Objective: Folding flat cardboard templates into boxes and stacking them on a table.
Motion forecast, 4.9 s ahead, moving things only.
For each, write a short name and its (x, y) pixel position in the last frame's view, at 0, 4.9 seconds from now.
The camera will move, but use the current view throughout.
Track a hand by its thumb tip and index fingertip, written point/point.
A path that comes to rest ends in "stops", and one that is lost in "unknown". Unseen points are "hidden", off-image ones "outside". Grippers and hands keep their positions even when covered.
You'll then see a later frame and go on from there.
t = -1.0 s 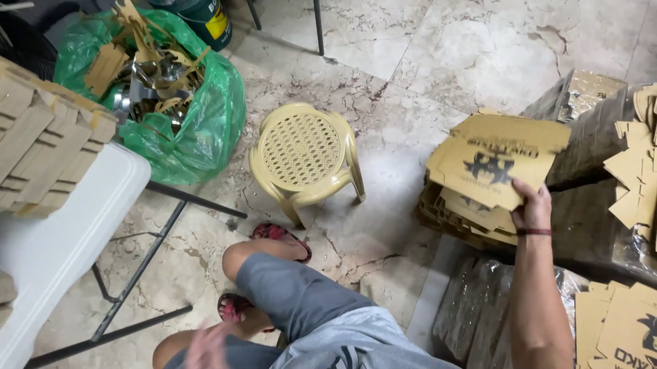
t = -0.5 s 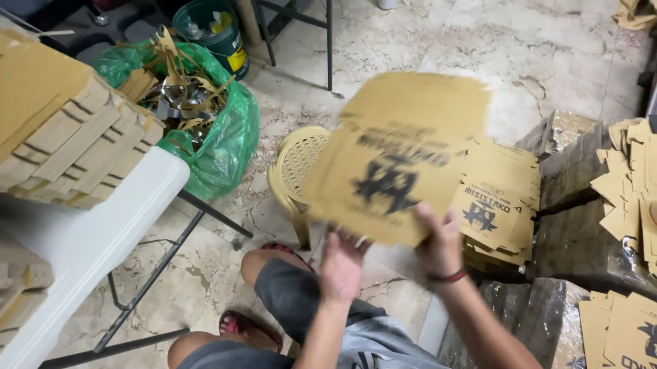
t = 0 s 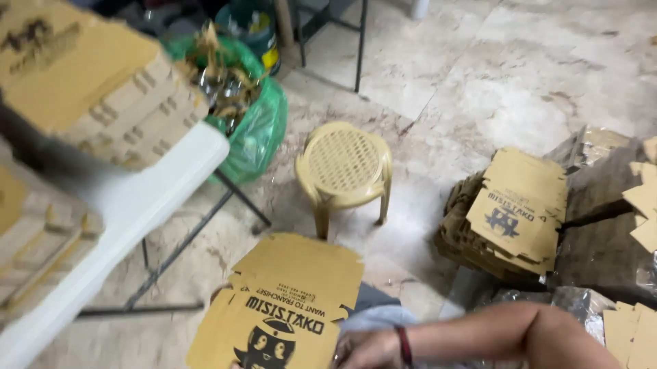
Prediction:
right hand: outside (468, 213)/(470, 216)

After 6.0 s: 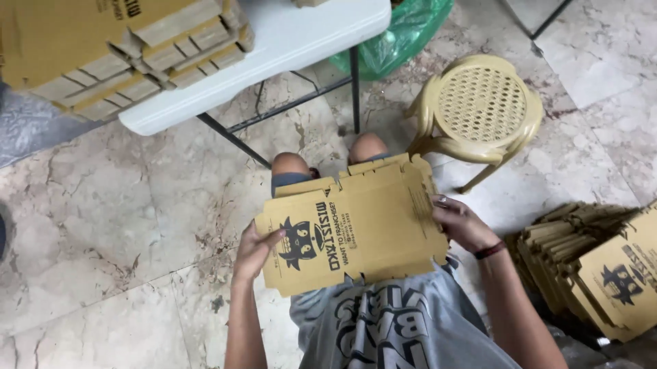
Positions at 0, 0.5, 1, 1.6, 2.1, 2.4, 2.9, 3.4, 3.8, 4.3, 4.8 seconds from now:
stack of printed cardboard box templates: (351, 228) (359, 223) (363, 202) (350, 202) (356, 202) (408, 192) (347, 195) (338, 224) (335, 237) (333, 239) (339, 240)
left hand: (288, 228)/(270, 214) (290, 207)/(265, 211) (282, 244)/(267, 223) (294, 233)/(267, 223) (293, 242)/(289, 236) (338, 231)/(341, 207) (279, 217)/(299, 198) (286, 255)/(298, 244) (305, 178)/(304, 179) (282, 184)/(294, 216) (254, 201)/(278, 228)
right hand: (430, 210)/(426, 199) (403, 190)/(423, 194) (403, 190)/(401, 171) (404, 198)/(416, 185) (425, 155)/(447, 159) (450, 101)/(441, 110) (376, 140)/(375, 157) (336, 183)/(353, 166) (308, 207)/(336, 192) (295, 216)/(322, 196) (376, 195)/(358, 181)

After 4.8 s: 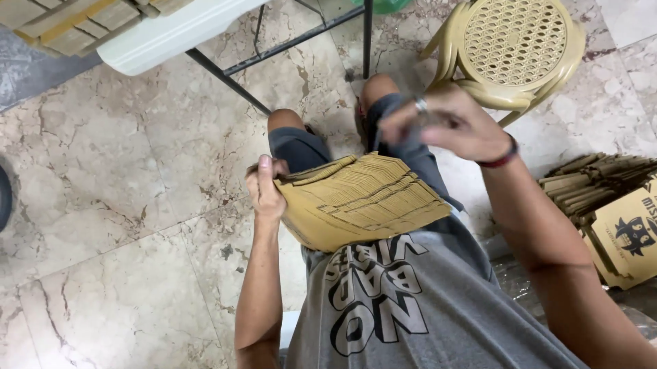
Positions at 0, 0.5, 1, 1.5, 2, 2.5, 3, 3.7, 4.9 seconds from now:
stack of printed cardboard box templates: (354, 200) (350, 219) (350, 210) (350, 208) (351, 204) (349, 202) (347, 202) (345, 199) (339, 201)
left hand: (262, 158)/(289, 187) (259, 183)/(285, 212) (253, 187)/(279, 212) (256, 183)/(283, 206) (254, 173)/(281, 194) (255, 170)/(282, 194) (254, 178)/(282, 202) (256, 173)/(282, 197) (258, 173)/(283, 196)
right hand: (403, 152)/(380, 136) (399, 215)/(394, 216) (391, 180)/(372, 148) (391, 190)/(373, 167) (388, 191)/(369, 160) (387, 170)/(369, 146) (380, 192)/(363, 172) (375, 202)/(355, 166) (364, 206)/(352, 165)

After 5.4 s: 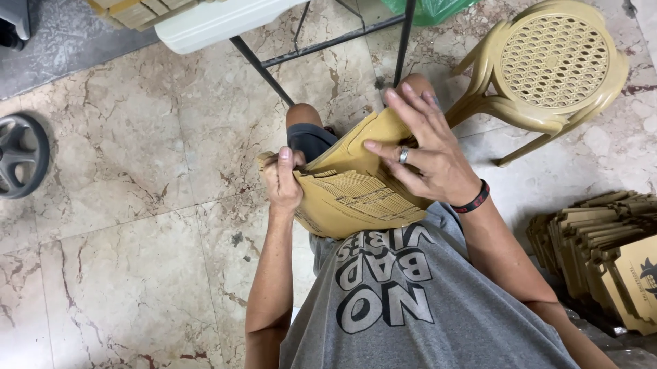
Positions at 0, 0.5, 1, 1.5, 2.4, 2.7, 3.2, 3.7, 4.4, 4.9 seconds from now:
stack of printed cardboard box templates: (354, 184) (353, 185) (352, 184) (351, 184) (345, 185) (345, 185) (341, 184) (341, 186) (337, 187) (331, 190)
right hand: (386, 161)/(366, 150) (375, 188)/(368, 148) (376, 177)/(354, 155) (368, 188)/(359, 154) (360, 194)/(350, 159) (359, 181)/(350, 153) (350, 203)/(338, 164) (353, 202)/(342, 165) (352, 181)/(336, 169) (352, 194)/(340, 162)

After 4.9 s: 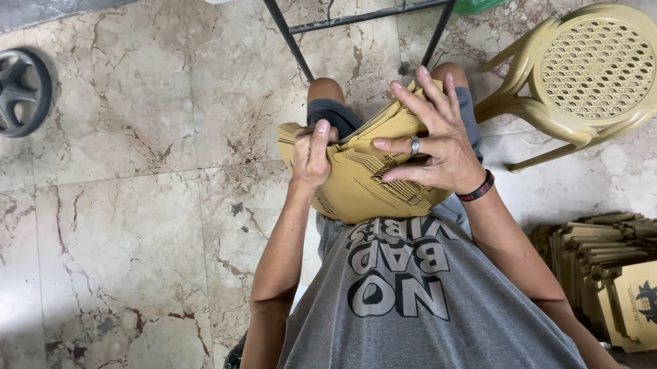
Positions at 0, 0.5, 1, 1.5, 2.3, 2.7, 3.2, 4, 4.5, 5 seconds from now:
stack of printed cardboard box templates: (368, 169) (370, 168) (368, 167) (377, 164) (508, 130) (508, 130) (508, 130) (508, 130) (508, 130) (373, 164)
thin bunch of printed cardboard box templates: hidden hidden hidden hidden (373, 167) (366, 174) (324, 126) outside (640, 39) (605, 58)
left hand: (324, 124)/(327, 154) (324, 125)/(330, 155) (324, 124)/(325, 155) (330, 107)/(344, 128) (415, 102)/(423, 93) (379, 121)/(376, 128) (268, 110)/(262, 92) outside (496, 73)/outside (262, 130)/(285, 137)
right hand: (380, 177)/(375, 141) (380, 172)/(375, 142) (379, 169)/(375, 142) (388, 148)/(378, 141) (440, 137)/(437, 128) (434, 152)/(427, 150) (491, 163)/(423, 164) (543, 137)/(574, 120) (608, 122)/(612, 122) (556, 127)/(534, 142)

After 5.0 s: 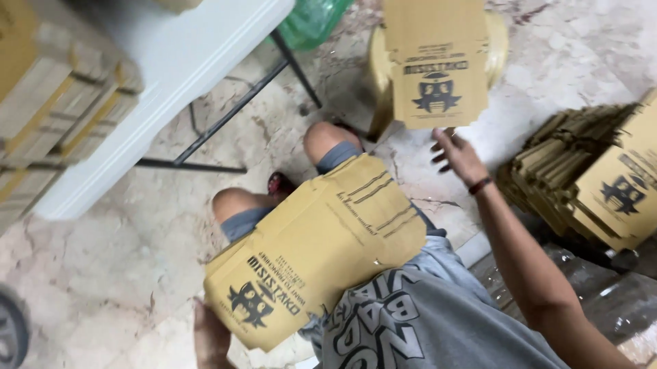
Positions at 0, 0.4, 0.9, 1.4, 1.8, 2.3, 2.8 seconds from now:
stack of printed cardboard box templates: (313, 246) (318, 254) (296, 227) (304, 227) (261, 220) outside outside
left hand: (195, 294)/(224, 275) (245, 267)/(245, 253) (234, 277)/(218, 268) (241, 274)/(225, 262) (178, 284)/(174, 270) outside outside
right hand: (435, 131)/(432, 143) (352, 195)/(355, 184) (366, 191)/(366, 164) (383, 187)/(379, 156) (346, 158)/(343, 140) outside outside

